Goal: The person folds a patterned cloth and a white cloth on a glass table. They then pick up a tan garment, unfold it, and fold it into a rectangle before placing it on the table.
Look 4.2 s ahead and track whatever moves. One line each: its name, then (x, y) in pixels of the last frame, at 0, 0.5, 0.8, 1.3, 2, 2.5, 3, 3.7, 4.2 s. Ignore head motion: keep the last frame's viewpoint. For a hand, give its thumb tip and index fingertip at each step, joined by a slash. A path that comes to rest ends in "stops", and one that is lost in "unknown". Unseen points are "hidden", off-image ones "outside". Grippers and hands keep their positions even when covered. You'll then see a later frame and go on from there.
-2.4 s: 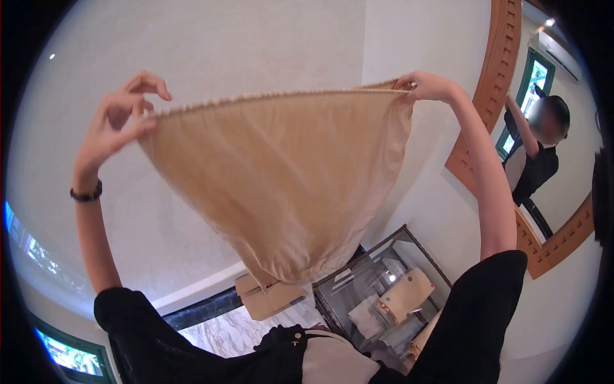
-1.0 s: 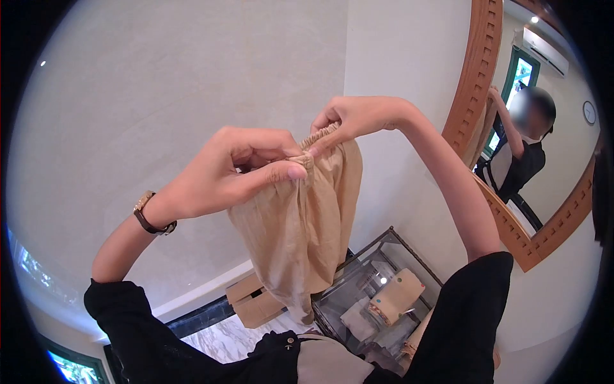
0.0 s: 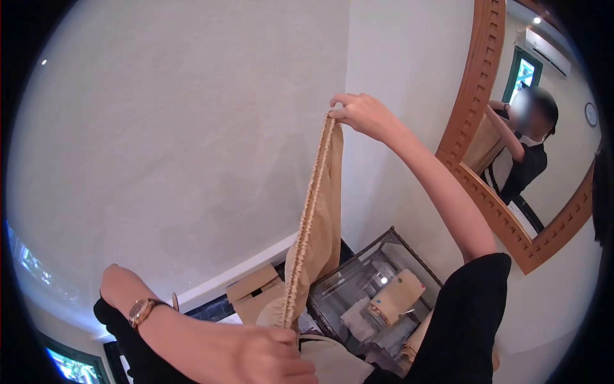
tan garment with elastic waistband: (315, 221) (325, 222) (334, 215) (317, 225) (294, 249) (285, 241) (290, 218) (254, 174) (258, 165)
left hand: outside (270, 364)/(290, 336) (275, 365)/(300, 361) (286, 350)/(321, 346) (295, 236)/(321, 195) (301, 193)/(310, 163) (258, 197)/(253, 188) (193, 82)/(187, 74) (205, 94)/(195, 89)
right hand: (337, 118)/(332, 116) (362, 114)/(357, 106) (361, 111)/(359, 105) (348, 114)/(342, 110) (316, 151)/(318, 147) (310, 160)/(301, 162) (317, 146)/(309, 143) (297, 69)/(293, 74) (302, 76)/(298, 81)

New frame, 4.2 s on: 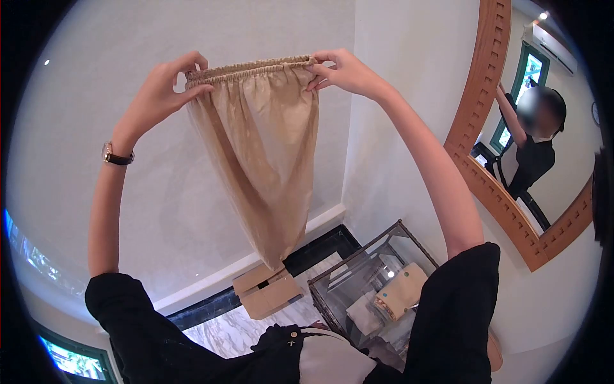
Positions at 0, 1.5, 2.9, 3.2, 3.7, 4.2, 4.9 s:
tan garment with elastic waistband: (263, 154) (301, 169) (286, 176) (290, 183) (288, 174) (264, 162) (202, 139)
left hand: (208, 84)/(198, 79) (241, 107)/(240, 113) (252, 78)/(268, 73) (281, 96)/(285, 94) (286, 56)/(286, 67) (269, 24)/(261, 19) unknown
right hand: (306, 65)/(302, 71) (339, 73)/(328, 78) (277, 84)/(277, 73) (280, 89)/(282, 79) (298, 64)/(304, 62) (284, 125)/(294, 107) (273, 243)/(275, 228)

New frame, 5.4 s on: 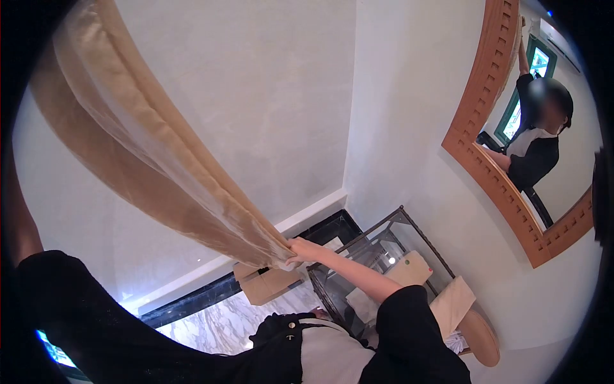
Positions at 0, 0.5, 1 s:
tan garment with elastic waistband: (144, 154) (177, 186) (259, 190)
right hand: (286, 266)/(281, 249) (339, 230)/(342, 227) (471, 235)/(466, 237)

